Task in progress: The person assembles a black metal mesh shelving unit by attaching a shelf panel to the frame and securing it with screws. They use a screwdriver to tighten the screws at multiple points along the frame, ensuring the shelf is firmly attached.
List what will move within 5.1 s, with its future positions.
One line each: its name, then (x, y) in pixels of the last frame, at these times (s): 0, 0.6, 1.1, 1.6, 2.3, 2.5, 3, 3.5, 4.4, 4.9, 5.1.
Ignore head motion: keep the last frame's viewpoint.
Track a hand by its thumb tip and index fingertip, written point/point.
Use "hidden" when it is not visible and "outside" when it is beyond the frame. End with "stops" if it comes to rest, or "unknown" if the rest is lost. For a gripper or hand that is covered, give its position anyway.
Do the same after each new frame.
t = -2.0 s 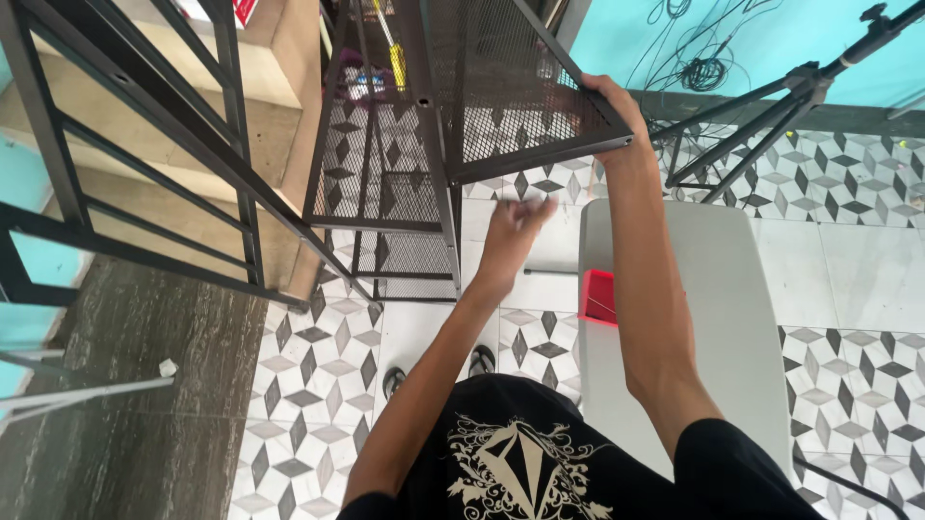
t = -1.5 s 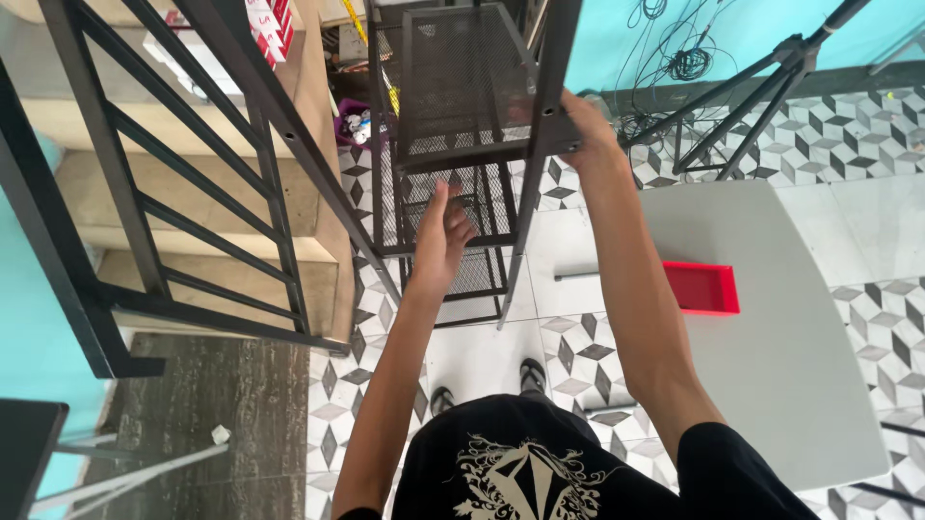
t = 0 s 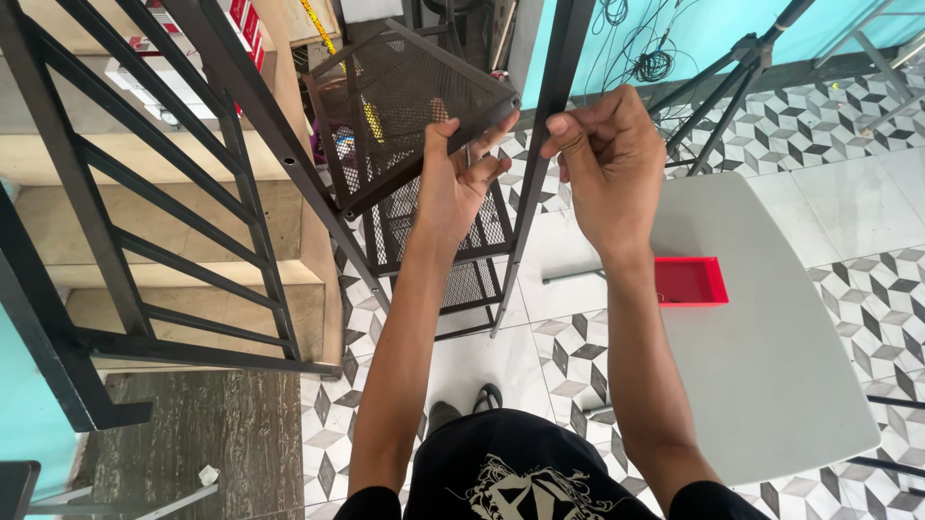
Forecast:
black mesh shelf panel: (405, 110) (404, 111) (390, 99) (386, 97) (387, 96) (388, 94) (385, 94) (387, 91) (388, 82) stops
small dark screw: hidden hidden (492, 133) (512, 129) (505, 128) (510, 134) hidden hidden hidden hidden hidden
left hand: (452, 123)/(492, 119) (474, 149)/(483, 170) (471, 139)/(485, 163) (461, 139)/(463, 166) (461, 134)/(475, 160) (461, 134)/(473, 160) (462, 132)/(468, 158) (455, 125)/(469, 150) (462, 122)/(476, 150) (454, 122)/(461, 154) (453, 120)/(446, 160)
right hand: (556, 116)/(581, 127) (549, 125)/(571, 129) (537, 144)/(561, 130) (552, 137)/(569, 152) (542, 139)/(565, 137) (537, 146)/(560, 147) (525, 138)/(548, 152) (532, 142)/(553, 147) (528, 129)/(546, 167) (515, 139)/(541, 161) (526, 135)/(546, 177)

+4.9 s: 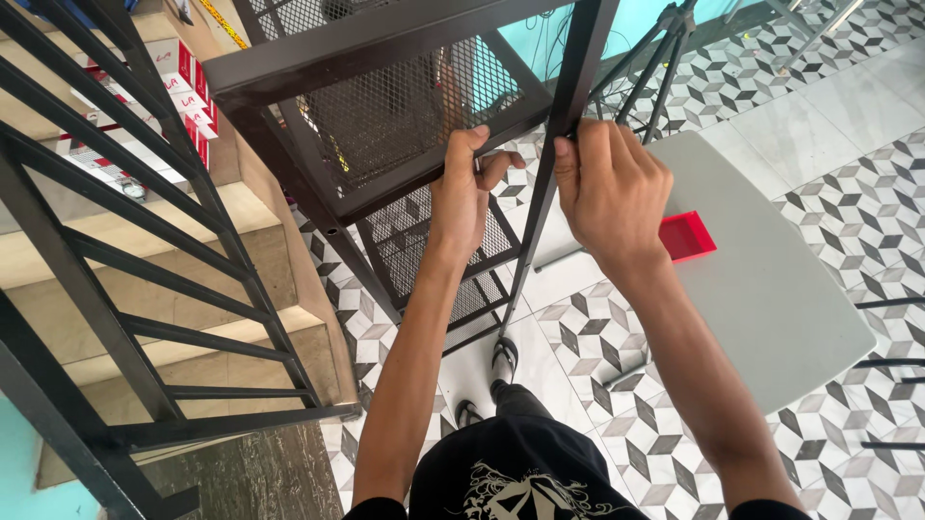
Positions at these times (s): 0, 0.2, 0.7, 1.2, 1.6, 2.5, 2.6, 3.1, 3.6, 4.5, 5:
silver hex key screwdriver: hidden hidden hidden hidden hidden hidden hidden (491, 204) (493, 198) (578, 180) (579, 172)
left hand: (481, 131)/(495, 161) (480, 129)/(480, 170) (480, 126)/(489, 166) (481, 121)/(505, 151) (478, 127)/(515, 147) (481, 137)/(500, 163) (480, 137)/(502, 156) (475, 141)/(492, 166) (461, 141)/(504, 142) (468, 144)/(516, 142) (466, 143)/(523, 133)
right hand: (558, 135)/(585, 151) (568, 129)/(591, 165) (560, 142)/(578, 137) (563, 135)/(579, 160) (561, 139)/(582, 144) (552, 167)/(584, 164) (525, 185)/(548, 182) (497, 202)/(522, 179) (516, 214)/(502, 195) (581, 212)/(594, 205) (587, 190)/(603, 190)

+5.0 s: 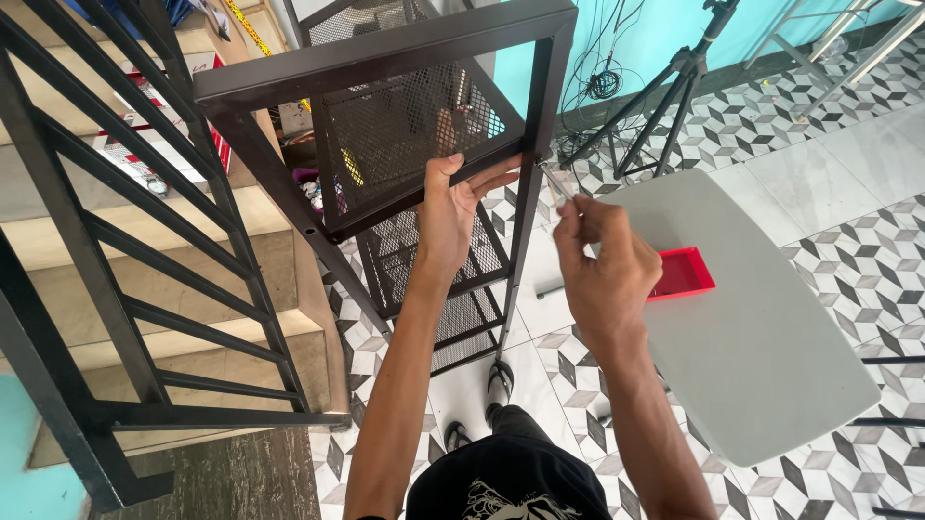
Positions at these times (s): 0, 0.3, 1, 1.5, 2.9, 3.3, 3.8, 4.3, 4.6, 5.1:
black mesh shelf panel: (405, 118) (403, 114) (400, 105) (399, 105) (410, 99) (410, 100) (402, 102) (409, 106) (406, 106) (413, 113)
silver hex key screwdriver: (558, 186) (554, 182) (558, 183) (555, 188) (552, 168) (552, 160) (545, 166) (544, 166) (552, 167) (545, 171)
small dark screw: (541, 162) (542, 162) (543, 161) (536, 160) (570, 151) (560, 148) (555, 157) (549, 156) stops
left hand: (456, 156)/(512, 150) (458, 153)/(511, 148) (459, 151)/(510, 148) (458, 148)/(503, 149) (438, 137)/(492, 130) (444, 138)/(496, 132) (437, 146)/(493, 141) (445, 143)/(499, 143) (446, 146)/(499, 141) (451, 149)/(499, 143)
right hand: (565, 204)/(580, 205) (559, 198)/(569, 200) (575, 193)/(595, 194) (577, 210)/(595, 205) (555, 191)/(570, 174) (549, 181)/(581, 180) (553, 191)/(537, 183) (523, 203)/(566, 191) (567, 163)/(576, 191) (543, 193)/(566, 192)

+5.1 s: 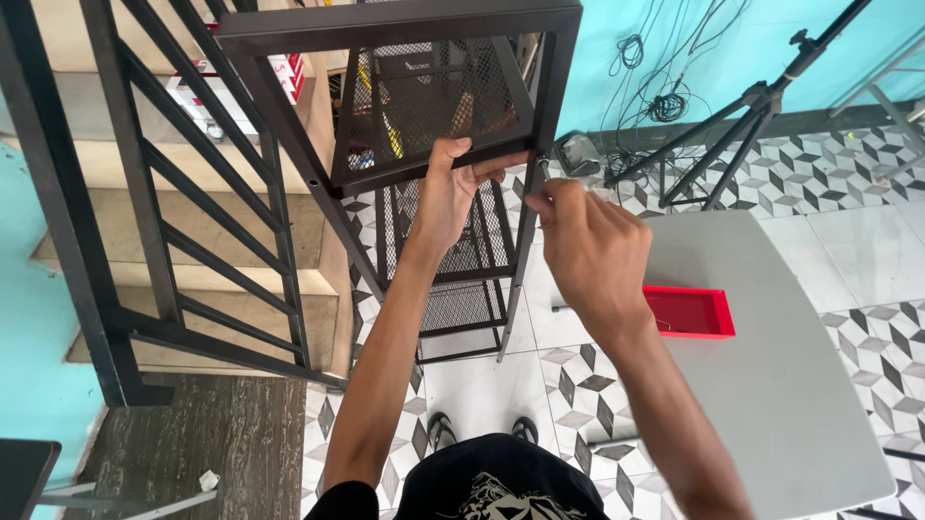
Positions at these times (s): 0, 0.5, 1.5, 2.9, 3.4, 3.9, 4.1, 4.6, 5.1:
black mesh shelf panel: (434, 95) (430, 97) (426, 90) (418, 100) (417, 93) (411, 85) (414, 87) (416, 91) (418, 99)
silver hex key screwdriver: (543, 173) (548, 181) (550, 184) (555, 193) (547, 194) (535, 193) (543, 200) (558, 188) (548, 189)
small dark screw: (541, 156) (542, 164) (545, 167) (536, 175) (538, 177) (534, 171) (540, 172) (551, 171) (545, 177)
left hand: (462, 137)/(513, 140) (465, 143)/(515, 147) (472, 148)/(521, 157) (473, 156)/(520, 163) (474, 154)/(521, 174) (471, 146)/(512, 166) (472, 148)/(516, 166) (476, 152)/(512, 177) (478, 159)/(510, 182)
right hand: (537, 195)/(559, 198) (548, 197)/(563, 198) (550, 199)/(535, 214) (556, 206)/(540, 218) (559, 206)/(569, 202) (517, 218)/(553, 230) (525, 217)/(560, 233) (555, 205)/(567, 205) (546, 240)/(545, 205)

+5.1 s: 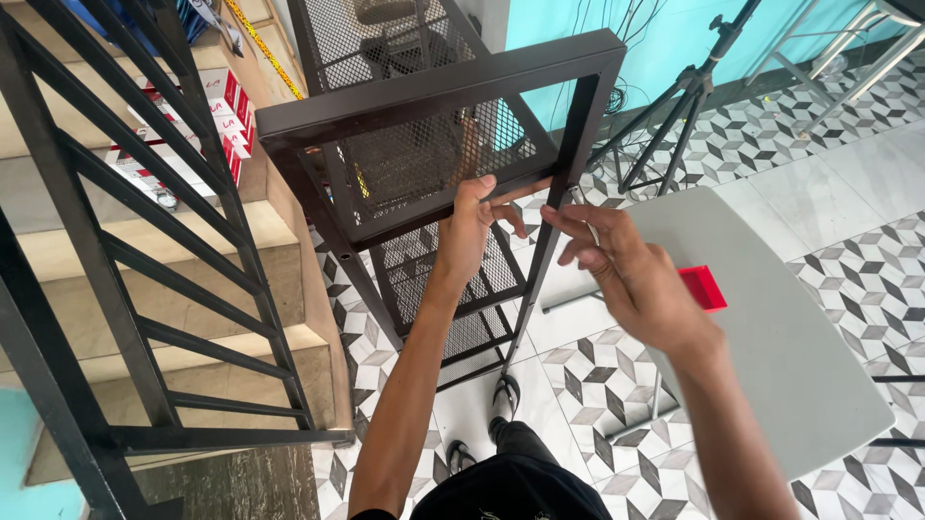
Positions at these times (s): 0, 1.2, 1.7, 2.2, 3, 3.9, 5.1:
black mesh shelf panel: (416, 133) (413, 135) (419, 132) (424, 133) (427, 154) (443, 151) (449, 144)
silver hex key screwdriver: (577, 199) (578, 207) (544, 234) (569, 228) (548, 230) (563, 194) hidden
left hand: (487, 182)/(522, 199) (481, 186)/(521, 196) (481, 186)/(519, 191) (481, 192)/(527, 181) (480, 193)/(520, 187) (481, 197)/(534, 180) (484, 179)/(535, 184)
right hand: (584, 250)/(577, 216) (600, 231)/(608, 224) (579, 232)/(556, 271) (586, 244)/(578, 234) (585, 224)/(585, 216) (567, 201)/(581, 204) (568, 171)/(535, 206)

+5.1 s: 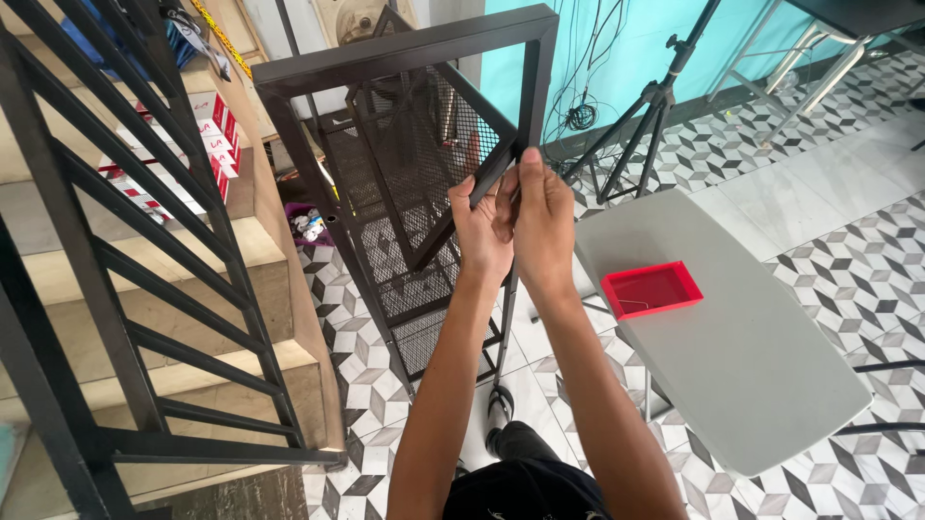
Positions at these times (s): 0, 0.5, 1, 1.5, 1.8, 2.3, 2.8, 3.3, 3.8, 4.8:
black mesh shelf panel: (431, 144) (420, 147) (404, 147) (400, 146) (404, 149) (405, 145) (406, 143) (403, 141) (414, 151) (413, 152)
small dark screw: hidden (541, 171) (538, 184) (540, 187) (543, 189) (546, 186) (550, 185) stops
left hand: (465, 177)/(512, 178) (468, 185)/(513, 175) (460, 189)/(511, 187) (463, 193)/(514, 191) (468, 198)/(523, 197) (469, 192)/(512, 187) (472, 191)/(524, 187) (473, 194)/(523, 192) (477, 188)/(521, 182) (476, 198)/(530, 185)
right hand: (539, 161)/(512, 195) (554, 186)/(559, 181) (560, 198)/(557, 192) (580, 198)/(562, 190) (574, 200)/(560, 195) (548, 201)/(528, 225) (583, 197)/(577, 198) (560, 197)/(556, 206) (554, 199)/(527, 227) (576, 198)/(572, 199)

